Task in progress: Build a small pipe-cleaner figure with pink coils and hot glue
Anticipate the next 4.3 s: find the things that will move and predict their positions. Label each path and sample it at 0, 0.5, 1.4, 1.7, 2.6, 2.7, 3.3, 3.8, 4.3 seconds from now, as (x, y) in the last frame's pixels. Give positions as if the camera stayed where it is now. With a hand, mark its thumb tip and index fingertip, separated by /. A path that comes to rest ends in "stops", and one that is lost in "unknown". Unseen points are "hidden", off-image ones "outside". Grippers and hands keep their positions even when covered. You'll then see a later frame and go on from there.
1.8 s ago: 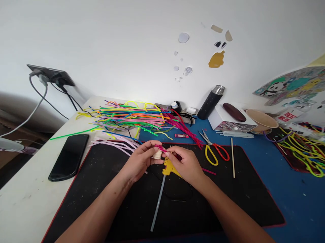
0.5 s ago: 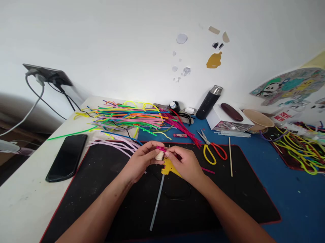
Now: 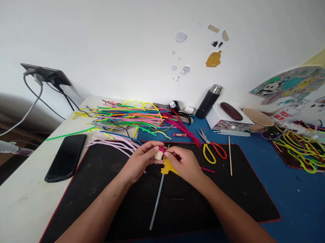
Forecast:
cream and pink pipe-cleaner figure: (160, 153) (160, 154) (161, 154) (161, 155) (160, 155) (160, 155) (164, 163) (167, 169) (166, 166)
left hand: (161, 146)/(163, 145) (163, 149)/(163, 147) (163, 149)/(163, 144) (163, 149)/(162, 148) (162, 151)/(162, 148) (162, 152)/(162, 148) (167, 162)/(165, 159) (174, 171)/(168, 166) (169, 169)/(167, 164)
right hand: (166, 153)/(164, 156) (165, 153)/(162, 156) (166, 153)/(163, 155) (166, 154)/(164, 156) (167, 155)/(166, 159) (168, 155)/(166, 160) (169, 161)/(169, 164) (172, 165)/(176, 167) (172, 159)/(175, 163)

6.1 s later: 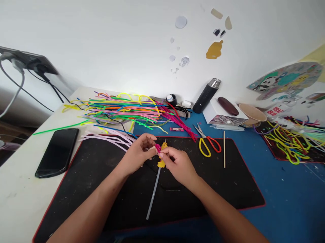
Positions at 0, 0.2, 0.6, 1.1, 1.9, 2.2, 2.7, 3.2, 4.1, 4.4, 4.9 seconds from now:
left hand: (161, 149)/(156, 141) (162, 148)/(160, 141) (163, 148)/(160, 145) (164, 150)/(161, 146) (164, 150)/(160, 147) (164, 151)/(161, 147) (164, 151)/(161, 147) (162, 150)/(159, 145) (162, 148)/(159, 144) (163, 155)/(160, 144) (165, 154)/(162, 142)

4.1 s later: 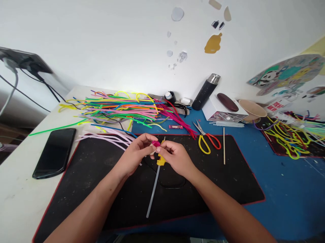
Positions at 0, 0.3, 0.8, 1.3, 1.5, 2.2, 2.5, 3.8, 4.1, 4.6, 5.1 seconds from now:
left hand: (160, 146)/(158, 142) (162, 153)/(159, 142) (164, 152)/(160, 140) (161, 147)/(160, 140) (161, 149)/(160, 140) (160, 147)/(158, 140) stops
right hand: (157, 148)/(157, 154) (158, 148)/(160, 153) (159, 146)/(160, 152) (157, 146)/(160, 152) (157, 146)/(160, 153) (156, 147)/(158, 153) (156, 148)/(158, 154) (159, 146)/(158, 141) stops

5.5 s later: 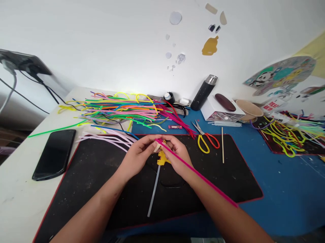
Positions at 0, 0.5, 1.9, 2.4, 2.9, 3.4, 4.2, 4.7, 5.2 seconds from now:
cream and pink pipe-cleaner figure: (157, 144) (156, 144) (155, 142) (156, 143) (154, 141) (153, 141) (155, 141) (152, 138) (151, 137)
left hand: (160, 143)/(163, 138) (159, 142)/(160, 137) (157, 139)/(157, 137) (161, 145)/(160, 136) (159, 143)/(156, 135) (158, 143)/(156, 136) (160, 144)/(157, 137) (156, 140)/(153, 133) (155, 138)/(151, 132)
right hand: (160, 143)/(159, 139) (162, 142)/(160, 138) (160, 142)/(158, 138) (160, 141)/(159, 142) (160, 142)/(158, 142) (158, 140)/(156, 141) (160, 140)/(158, 141) (169, 164)/(168, 150) (170, 160)/(167, 152)

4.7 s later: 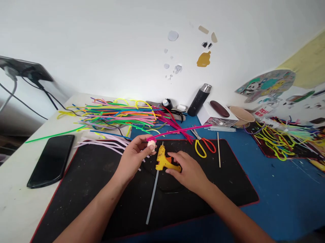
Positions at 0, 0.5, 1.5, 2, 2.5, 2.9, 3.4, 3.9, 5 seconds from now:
yellow hot glue gun: (163, 161) (165, 159) (174, 151) (170, 149) stops
right hand: (168, 169)/(167, 155) (168, 165)/(166, 157) (169, 154)/(166, 161) (164, 152)/(168, 167) (164, 152)/(162, 162) (163, 152)/(163, 164) (164, 152)/(164, 165) (165, 152)/(168, 167) (165, 153)/(168, 167)

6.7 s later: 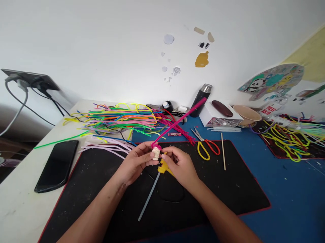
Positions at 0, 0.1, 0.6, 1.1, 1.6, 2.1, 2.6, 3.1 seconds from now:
left hand: (157, 153)/(157, 145) (156, 152)/(156, 145) (157, 154)/(158, 146) (159, 156)/(160, 147) (162, 158)/(160, 149) stops
right hand: (163, 155)/(160, 153) (162, 155)/(160, 152) (164, 154)/(162, 153) (164, 155)/(163, 156) stops

